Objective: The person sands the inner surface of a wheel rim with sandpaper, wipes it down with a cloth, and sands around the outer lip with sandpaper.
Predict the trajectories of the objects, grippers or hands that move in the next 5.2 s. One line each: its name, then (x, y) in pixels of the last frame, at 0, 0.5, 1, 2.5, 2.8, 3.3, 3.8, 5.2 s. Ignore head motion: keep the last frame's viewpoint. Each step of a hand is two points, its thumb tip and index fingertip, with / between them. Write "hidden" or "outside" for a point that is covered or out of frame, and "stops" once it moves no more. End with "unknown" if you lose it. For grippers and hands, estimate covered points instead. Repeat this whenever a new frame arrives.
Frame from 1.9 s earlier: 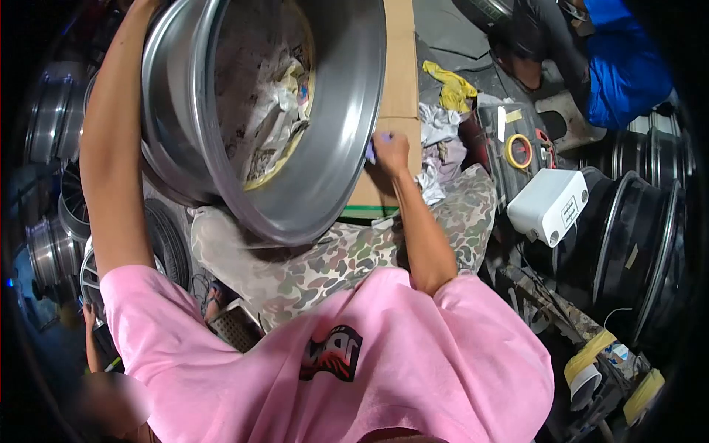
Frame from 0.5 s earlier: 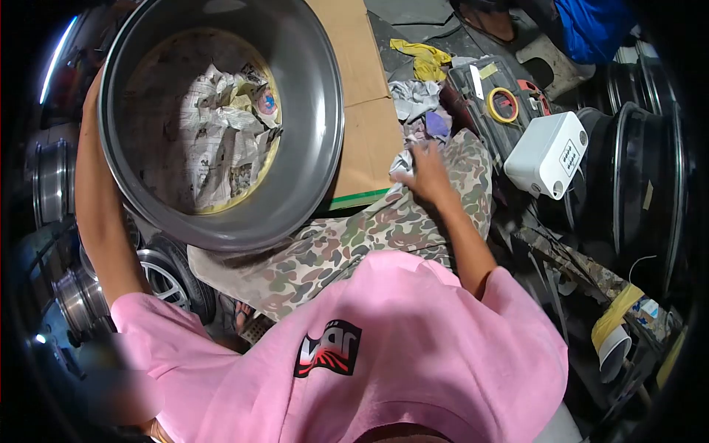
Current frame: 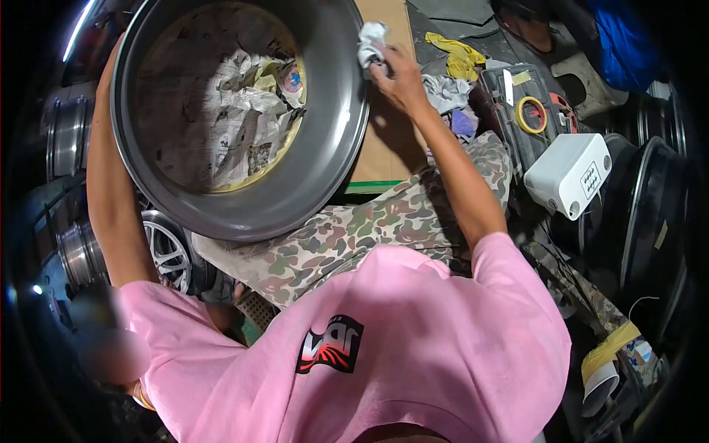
gray metal wheel rim: (238, 105) (238, 106) (249, 91) (242, 96) (244, 94) (247, 90) (245, 92) (237, 100)
purple sandpaper: (462, 123) (462, 123) (462, 123) (458, 116) (455, 113) (455, 116) (428, 122) outside
crumpled white cloth: (372, 44) (337, 208) (298, 206) (436, 116) stops
left hand: (146, 37)/(152, 36) (143, 47)/(150, 46) (154, 24)/(154, 38) (145, 49)/(146, 52) (149, 33)/(147, 47) (158, 19)/(152, 39) (152, 22)/(147, 41) (139, 36)/(141, 49)
right hand: (375, 67)/(378, 49) (349, 206)/(350, 200) (334, 224)/(320, 209) (456, 113)/(467, 107) (461, 116)/(464, 108) (450, 119)/(461, 112) (418, 115)/(426, 109) outside

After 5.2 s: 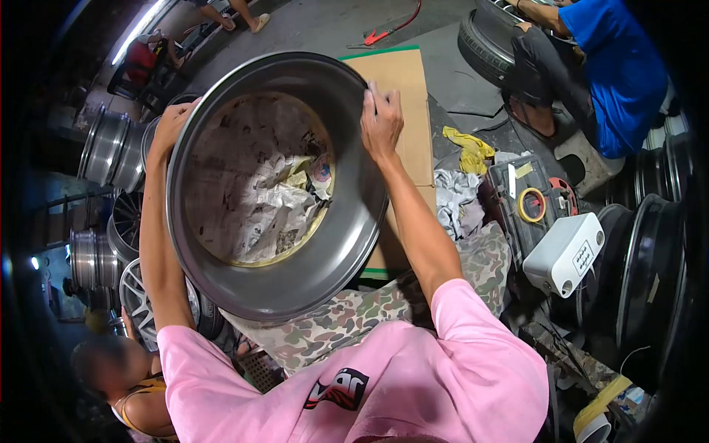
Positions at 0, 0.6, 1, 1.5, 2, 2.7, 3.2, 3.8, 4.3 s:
purple sandpaper: (371, 97) (378, 100) (371, 87) (374, 89) (381, 87) (384, 91) (386, 93) (378, 90) (372, 85)
left hand: (198, 99)/(197, 110) (199, 98)/(195, 111) (202, 99)/(195, 113) (204, 95)/(201, 106) (211, 90)/(200, 106) (214, 86)/(206, 98) (210, 91)/(201, 105) (206, 91)/(200, 107) (203, 92)/(198, 106)
right hand: (367, 94)/(371, 81) (378, 103)/(377, 92) (371, 92)/(371, 85) (377, 90)/(374, 88) (382, 90)/(381, 86) (382, 95)/(383, 90) (386, 94)/(385, 95) (378, 91)/(378, 90) (374, 86)/(373, 88)

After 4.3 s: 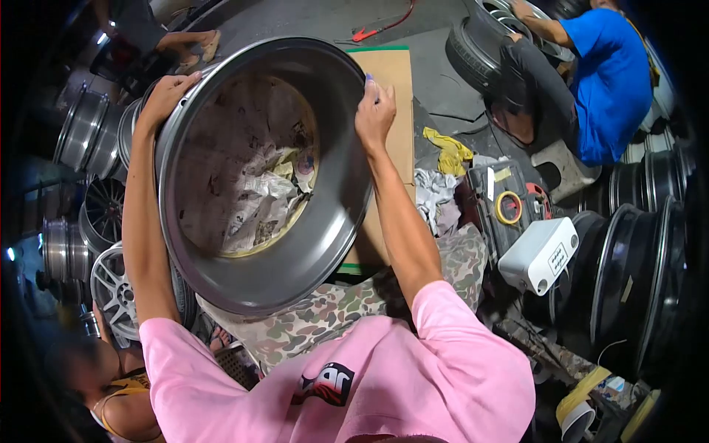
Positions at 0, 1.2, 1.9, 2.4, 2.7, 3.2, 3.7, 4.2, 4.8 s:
gray metal wheel rim: (267, 174) (268, 175) (267, 174) (255, 181) (253, 185) (251, 188) (251, 187) (255, 188) (258, 190)
purple sandpaper: (369, 80) (372, 85) (373, 85) (395, 112) (383, 105) (361, 92) (441, 181) (433, 216) (433, 216)
flat metal blade: (491, 183) (491, 183) (491, 183) (491, 183) (491, 183) (491, 183) (491, 183) (492, 176) (441, 128)
left hand: (196, 71)/(187, 86) (198, 72)/(188, 89) (197, 72)/(189, 88) (175, 96)/(175, 101) (168, 110)/(169, 114) (167, 111)/(168, 115) (165, 106)/(167, 112) (169, 101)/(170, 109) (170, 103)/(170, 116)
right hand: (372, 81)/(368, 83) (377, 82)/(373, 86) (373, 90)/(372, 86) (392, 111)/(390, 105) (353, 103)/(349, 89) (355, 88)/(356, 78) (432, 174)/(437, 172) (490, 180)/(499, 178) (436, 128)/(436, 128)

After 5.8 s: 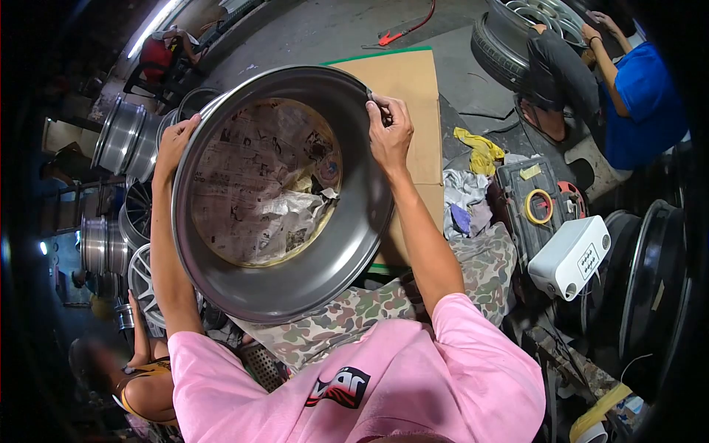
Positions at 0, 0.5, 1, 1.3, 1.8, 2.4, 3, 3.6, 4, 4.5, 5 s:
flat metal blade: (376, 100) (378, 99) (383, 115) (376, 108) (350, 94) (404, 103) (388, 112) (373, 92) (374, 88) (371, 92) (367, 93)
left hand: (195, 116)/(197, 131) (196, 116)/(199, 131) (196, 115)/(200, 128) (197, 115)/(200, 130) (197, 115)/(200, 129) (192, 122)/(197, 136) (191, 129)/(197, 145) stops
right hand: (373, 104)/(375, 97) (373, 100)/(376, 93) (387, 100)/(379, 108) (378, 96)/(371, 101) (356, 81)/(346, 86) (400, 106)/(400, 107) (388, 118)/(389, 110) (374, 98)/(371, 95) (380, 90)/(377, 91) (379, 91)/(377, 92) (372, 95)/(372, 96)

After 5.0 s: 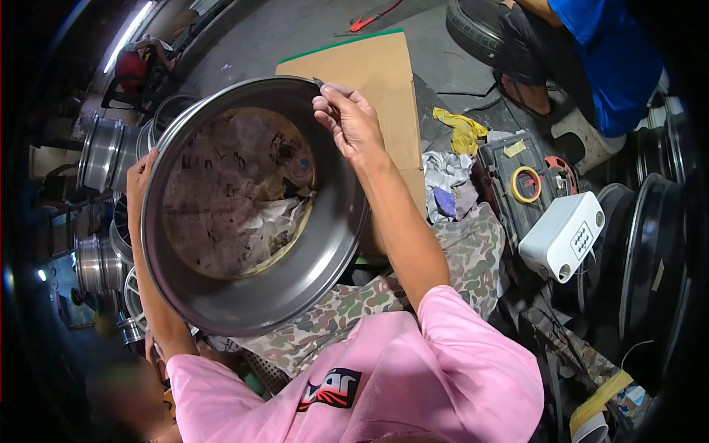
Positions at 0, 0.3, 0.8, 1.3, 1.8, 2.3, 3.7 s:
gray metal wheel rim: (255, 205) (255, 205) (257, 200) (290, 159) (303, 150) (268, 165) (266, 200)
purple sandpaper: (444, 202) (444, 202) (444, 202) (437, 196) (442, 197) (439, 154) (383, 94)
flat metal blade: (322, 86) (323, 87) (514, 160) hidden hidden hidden hidden
left hand: (153, 150)/(163, 163) (152, 151)/(163, 161) (159, 143)/(171, 144) (238, 49)/(215, 65) (265, 28)/(246, 43) (181, 86)/(190, 95) (189, 119)/(181, 137)
right hand: (328, 88)/(330, 88) (330, 89)/(331, 89) (511, 162)/(520, 163) (436, 198)/(449, 185) (439, 204)/(449, 194) (434, 148)/(438, 137) (382, 99)/(374, 85)

